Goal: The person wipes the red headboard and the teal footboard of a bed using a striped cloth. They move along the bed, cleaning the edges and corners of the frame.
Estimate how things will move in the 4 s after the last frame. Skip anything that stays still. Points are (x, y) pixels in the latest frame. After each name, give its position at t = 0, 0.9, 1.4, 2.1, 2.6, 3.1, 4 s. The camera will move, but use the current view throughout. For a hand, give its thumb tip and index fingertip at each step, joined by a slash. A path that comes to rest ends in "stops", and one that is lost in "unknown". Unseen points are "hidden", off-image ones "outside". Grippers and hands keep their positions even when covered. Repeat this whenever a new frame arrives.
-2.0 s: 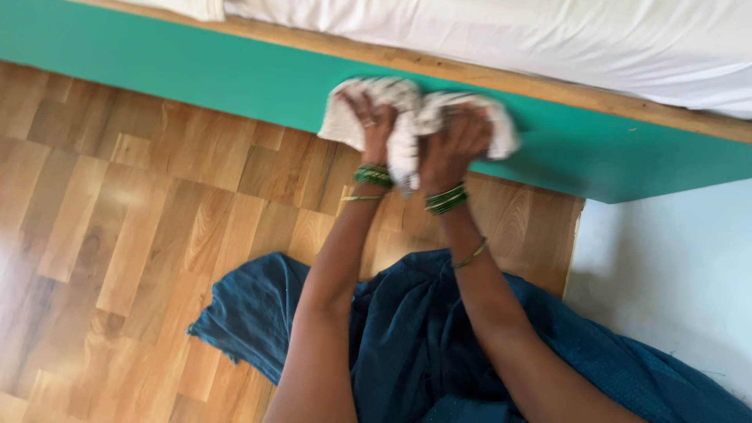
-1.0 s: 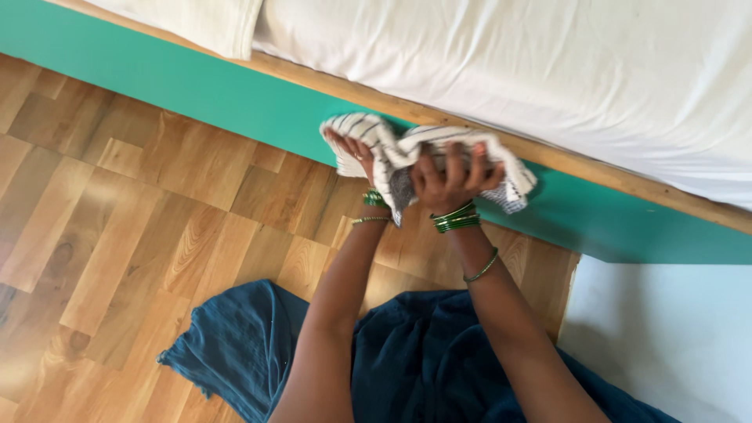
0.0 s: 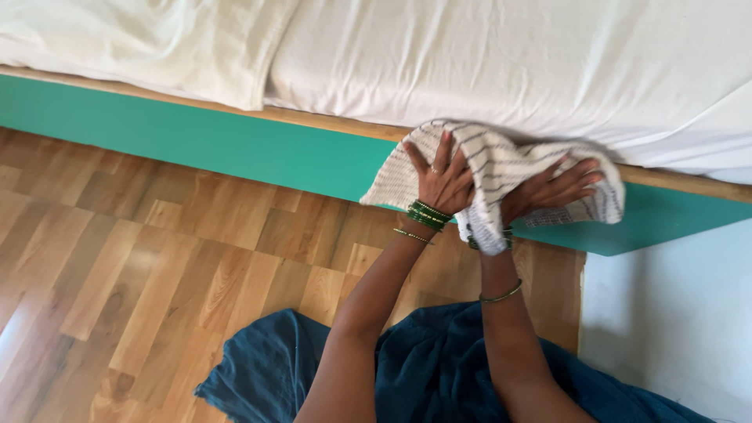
white striped cloth: (493, 176) (433, 189) (474, 210) (475, 191) (486, 213) (478, 215) (540, 244)
left hand: (476, 178)/(474, 163) (427, 198)/(425, 176) (446, 205)/(455, 191) (464, 203)/(460, 168) (460, 223)/(458, 195) (456, 224)/(461, 198) (500, 248)/(505, 244)
right hand: (506, 163)/(564, 152) (442, 192)/(462, 179) (469, 203)/(526, 202) (477, 188)/(529, 189) (477, 188)/(554, 204) (474, 195)/(553, 206) (534, 214)/(597, 225)

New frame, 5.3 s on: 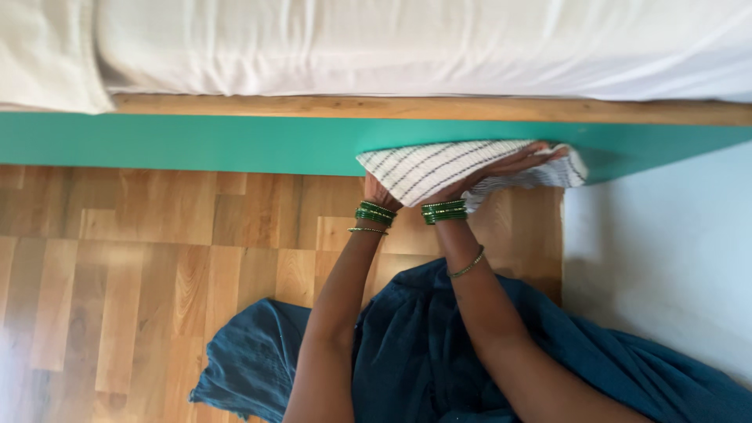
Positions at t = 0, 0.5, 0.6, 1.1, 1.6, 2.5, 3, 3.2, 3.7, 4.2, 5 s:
white striped cloth: (464, 167) (418, 170) (404, 175) (297, 126) (298, 122) (258, 167) (293, 162) (274, 123) (361, 176) (298, 119) (298, 122)
left hand: (416, 172)/(414, 149) (389, 180)/(385, 158) (379, 184)/(373, 160) (317, 149)/(281, 122) (318, 166)/(293, 136) (309, 168)/(306, 165) (373, 161)/(364, 156) (358, 147)/(340, 134) (396, 182)/(378, 173) (367, 135)/(337, 127) (354, 138)/(327, 123)
right hand: (423, 158)/(500, 137) (383, 172)/(393, 142) (378, 181)/(376, 159) (231, 146)/(169, 133) (239, 152)/(185, 131) (230, 176)/(202, 176) (262, 178)/(231, 173) (233, 155)/(189, 141) (342, 186)/(316, 176) (264, 160)/(218, 129) (268, 165)/(227, 134)

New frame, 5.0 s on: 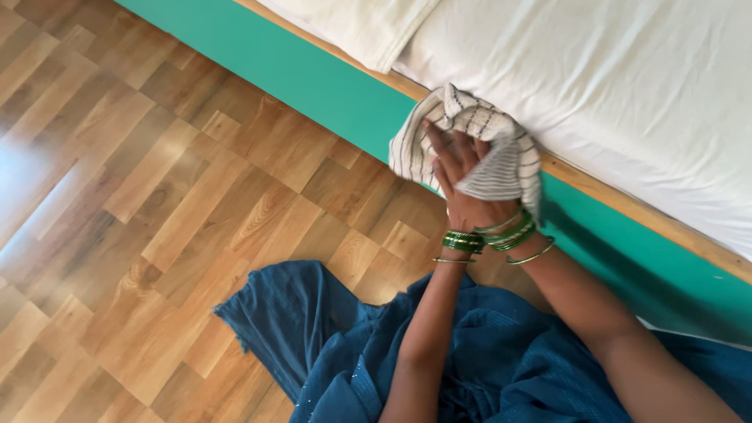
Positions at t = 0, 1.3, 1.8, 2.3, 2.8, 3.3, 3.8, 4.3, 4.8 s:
white striped cloth: (468, 143) (461, 193) (468, 171) (458, 199) (478, 157) (469, 215) (496, 174) (454, 206) (415, 138)
left hand: (488, 176)/(474, 154) (479, 206)/(463, 188) (477, 187)/(466, 167) (470, 213)/(458, 196) (494, 186)/(475, 160) (487, 217)/(470, 196) (506, 190)/(499, 176) (472, 216)/(455, 199) (463, 168)/(447, 152)
right hand: (441, 165)/(434, 128) (448, 205)/(450, 193) (454, 183)/(455, 159) (444, 211)/(445, 200) (466, 155)/(473, 125) (456, 220)/(460, 194) (505, 170)/(517, 146) (439, 210)/(438, 187) (386, 143)/(368, 109)

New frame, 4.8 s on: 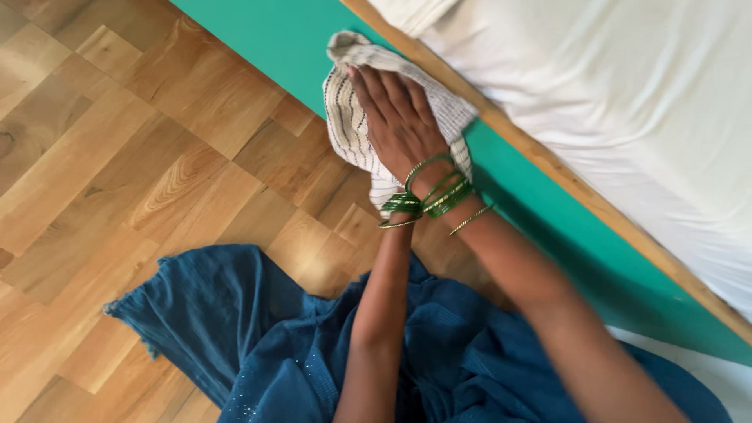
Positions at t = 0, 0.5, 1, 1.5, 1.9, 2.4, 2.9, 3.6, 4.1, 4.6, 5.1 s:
white striped cloth: (394, 115) (415, 176) (422, 141) (426, 159) (412, 153) (350, 84) (389, 172) (383, 117) (467, 146) (431, 200) (560, 219)
left hand: (431, 154)/(416, 132) (451, 187)/(438, 165) (440, 156)/(428, 128) (453, 183)/(445, 154) (436, 165)/(428, 143) unknown
right hand: (373, 120)/(359, 73) (408, 182)/(380, 149) (403, 151)/(392, 105) (431, 182)/(405, 146) (418, 164)/(387, 130) (344, 99)/(320, 48) (382, 181)/(383, 163) (397, 153)/(426, 147) (482, 164)/(527, 148) (441, 221)/(476, 220) (580, 232)/(642, 243)

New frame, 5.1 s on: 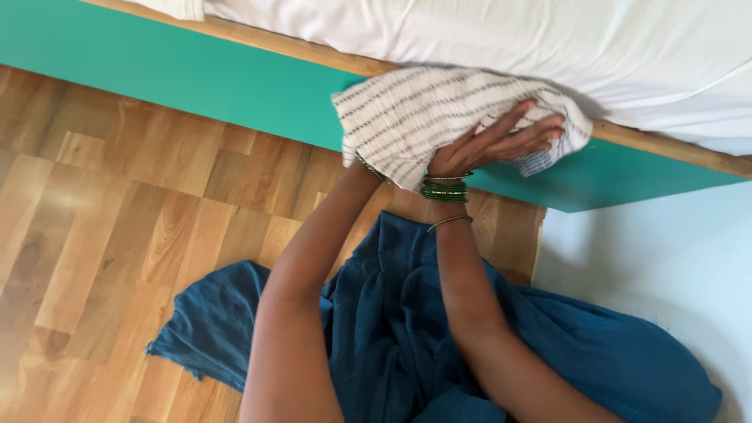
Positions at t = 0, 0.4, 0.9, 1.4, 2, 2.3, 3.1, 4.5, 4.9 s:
white striped cloth: (452, 120) (397, 162) (404, 125) (367, 108) (188, 70) (172, 60) (86, 42) (94, 16) (93, 31)
right hand: (478, 124)/(532, 108) (405, 176)/(440, 159) (424, 124)/(449, 101) (384, 98)/(402, 74) (210, 53)/(179, 15) (199, 55)/(171, 16) (102, 39)/outside (89, 29)/outside (92, 44)/outside

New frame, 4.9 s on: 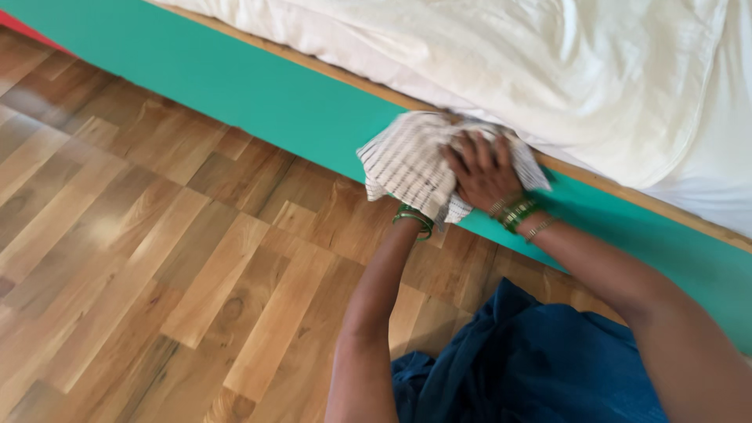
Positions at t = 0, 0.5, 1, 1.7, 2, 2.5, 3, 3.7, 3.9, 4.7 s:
white striped cloth: (437, 162) (432, 203) (505, 239) (436, 208) (451, 233) (486, 210) (438, 211) (474, 191) (460, 183) (490, 234)
left hand: (449, 171)/(446, 148) (440, 194)/(426, 171) (499, 225)/(491, 204) (451, 202)/(435, 188) (452, 219)/(437, 204) (497, 210)/(474, 187) (457, 192)/(434, 174) (489, 189)/(470, 166) (473, 184)/(454, 163) (513, 222)/(486, 202)
right hand: (451, 175)/(446, 145) (433, 196)/(411, 180) (512, 230)/(488, 219) (445, 200)/(423, 182) (458, 225)/(437, 209) (507, 199)/(483, 181) (446, 196)/(419, 179) (499, 187)/(483, 162) (488, 176)/(471, 148) (497, 228)/(481, 206)

